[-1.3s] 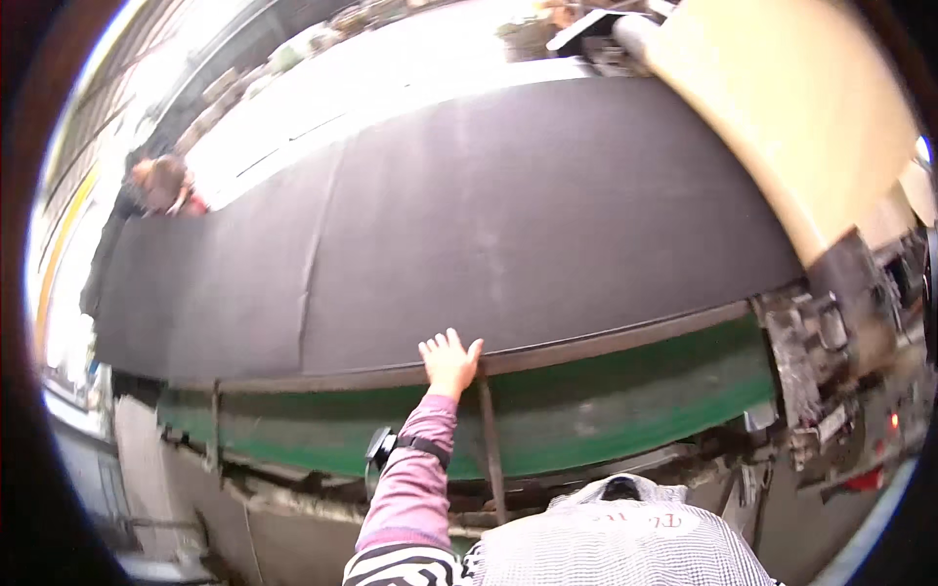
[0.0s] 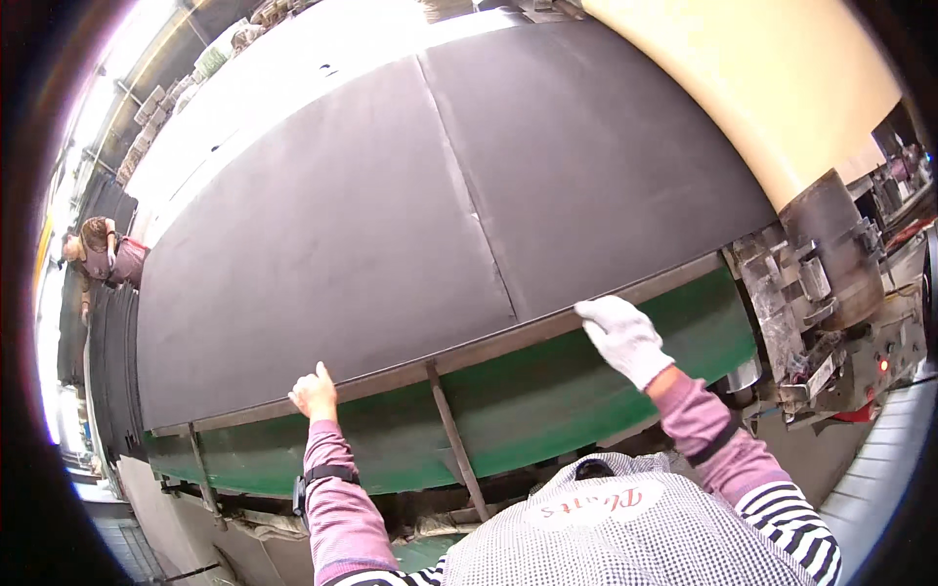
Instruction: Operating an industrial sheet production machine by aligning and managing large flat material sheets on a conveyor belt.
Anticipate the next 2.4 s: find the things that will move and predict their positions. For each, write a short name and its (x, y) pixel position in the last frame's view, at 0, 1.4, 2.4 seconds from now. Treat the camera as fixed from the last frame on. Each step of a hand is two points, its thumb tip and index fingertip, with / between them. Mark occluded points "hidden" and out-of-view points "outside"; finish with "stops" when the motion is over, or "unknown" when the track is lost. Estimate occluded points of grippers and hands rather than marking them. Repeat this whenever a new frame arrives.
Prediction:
large black sheet: (315, 242) (570, 155) (486, 184)
left hand: (321, 362)/(315, 381) (519, 331)/(506, 317) (482, 333)/(447, 295)
right hand: (591, 325)/(587, 309) (690, 346)/(694, 327) (654, 507)/(659, 505)

